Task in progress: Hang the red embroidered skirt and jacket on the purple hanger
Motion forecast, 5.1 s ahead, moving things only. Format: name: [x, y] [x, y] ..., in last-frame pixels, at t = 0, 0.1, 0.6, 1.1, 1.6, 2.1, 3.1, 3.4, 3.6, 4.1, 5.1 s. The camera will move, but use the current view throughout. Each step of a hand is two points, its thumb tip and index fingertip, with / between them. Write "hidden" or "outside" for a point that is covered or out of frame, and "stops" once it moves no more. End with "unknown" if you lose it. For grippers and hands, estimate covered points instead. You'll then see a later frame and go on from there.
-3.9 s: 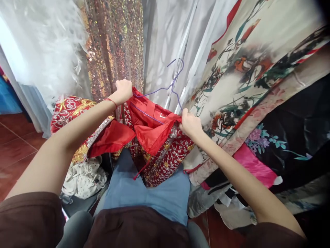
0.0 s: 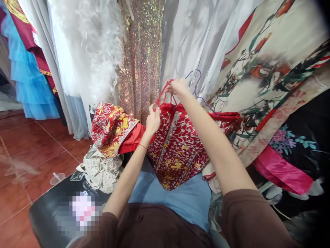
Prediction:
red embroidered skirt: [178, 146] [180, 147] [183, 147] [186, 145] [188, 143] [187, 143] [179, 143] [179, 144] [180, 146] [185, 146] [185, 146]
left hand: [158, 107]/[156, 104] [161, 110]/[154, 104] [163, 113]/[162, 117] [162, 113]/[161, 117] [159, 151]/[158, 149] [159, 149]/[162, 151] [160, 149]/[161, 150] [160, 149]/[160, 149] [155, 149]/[157, 146] [157, 138]/[162, 140] [164, 129]/[166, 127]
right hand: [166, 81]/[166, 83] [161, 92]/[162, 91] [176, 129]/[173, 134] [165, 140]/[163, 144] [161, 144]/[159, 150] [158, 145]/[156, 148] [167, 100]/[171, 101] [170, 101]/[170, 104] [167, 107]/[166, 107] [168, 148]/[163, 149] [167, 147]/[166, 139]

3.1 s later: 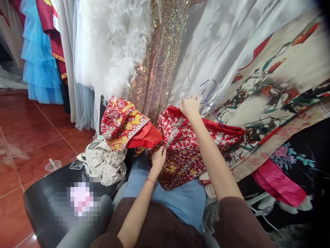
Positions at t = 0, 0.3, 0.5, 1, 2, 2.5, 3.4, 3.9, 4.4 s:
red embroidered skirt: [185, 146] [184, 147] [185, 150] [191, 150] [191, 150] [189, 149] [188, 147] [185, 150] [183, 150]
left hand: [164, 150]/[165, 151] [164, 150]/[163, 150] [159, 149]/[161, 147] [165, 138]/[168, 141] [172, 131]/[174, 129] unknown
right hand: [179, 104]/[182, 105] [181, 106]/[181, 108] [180, 111]/[177, 110] [176, 150]/[171, 150] [174, 148]/[173, 141] [176, 149]/[173, 149] [171, 144]/[168, 143] [174, 116]/[172, 116] [171, 118]/[172, 116]

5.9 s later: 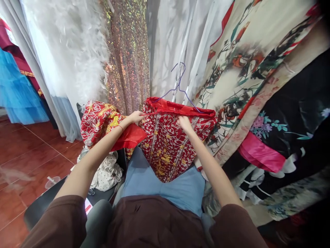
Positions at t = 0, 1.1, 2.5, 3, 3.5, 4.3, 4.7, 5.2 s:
left hand: [146, 116]/[144, 120] [161, 106]/[159, 111] [159, 111]/[156, 113] [157, 107]/[152, 111] [144, 103]/[143, 102] [148, 99]/[150, 99] [146, 100]/[146, 101] [147, 100]/[147, 101]
right hand: [178, 116]/[175, 120] [161, 106]/[160, 109] [160, 104]/[157, 104] [155, 108]/[154, 108] [168, 108]/[166, 105] [201, 117]/[202, 115] [209, 107]/[205, 107] [202, 102]/[201, 105]

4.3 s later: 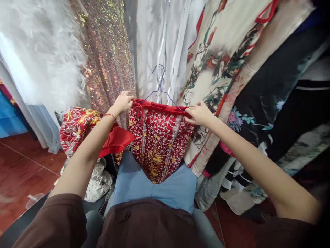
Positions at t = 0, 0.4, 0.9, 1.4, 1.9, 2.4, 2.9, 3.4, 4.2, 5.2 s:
red and gold embroidered jacket: [88, 131] [88, 131] [88, 131] [88, 131] [87, 136] [82, 133] [123, 140] [125, 133] [119, 136] [148, 100]
left hand: [132, 102]/[135, 102] [130, 102]/[131, 103] [132, 102]/[133, 104] [134, 113]/[130, 105] [117, 152]/[118, 148] [88, 129]/[91, 127] [123, 101]/[122, 106] [122, 92]/[121, 95] [124, 96]/[124, 98] unknown
right hand: [184, 116]/[185, 113] [190, 106]/[188, 106] [184, 101]/[184, 104] [185, 104]/[185, 109] [153, 109]/[155, 100] [94, 116]/[95, 116] [125, 108]/[123, 106] [148, 111]/[151, 101] [150, 116]/[159, 120] [157, 103]/[161, 106]

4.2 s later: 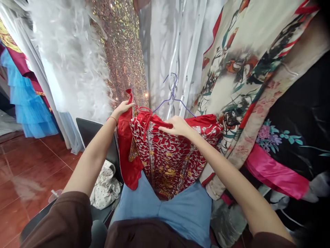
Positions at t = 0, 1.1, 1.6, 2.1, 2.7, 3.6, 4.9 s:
red embroidered skirt: [168, 155] [166, 153] [166, 151] [166, 152] [166, 153] [157, 184] [157, 184]
red and gold embroidered jacket: [128, 145] [157, 110] [162, 108] [160, 110] [158, 107] [153, 112] [168, 131]
right hand: [159, 127]/[168, 130] [167, 113]/[171, 115] [182, 112]/[185, 114] unknown

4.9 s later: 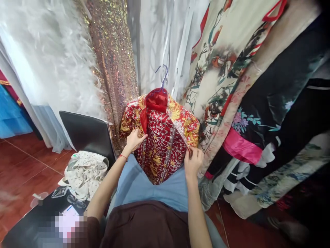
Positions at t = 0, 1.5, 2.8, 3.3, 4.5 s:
red and gold embroidered jacket: [162, 121] [163, 130] [167, 128] [163, 132] [163, 132]
left hand: [146, 134]/[140, 133] [145, 131]/[144, 135] [138, 91]/[136, 97] [140, 104]/[133, 110] [140, 154]/[143, 155]
right hand: [188, 148]/[188, 147] [157, 140]/[157, 140] [197, 108]/[198, 116] [189, 118]/[197, 118] [158, 164]/[161, 164]

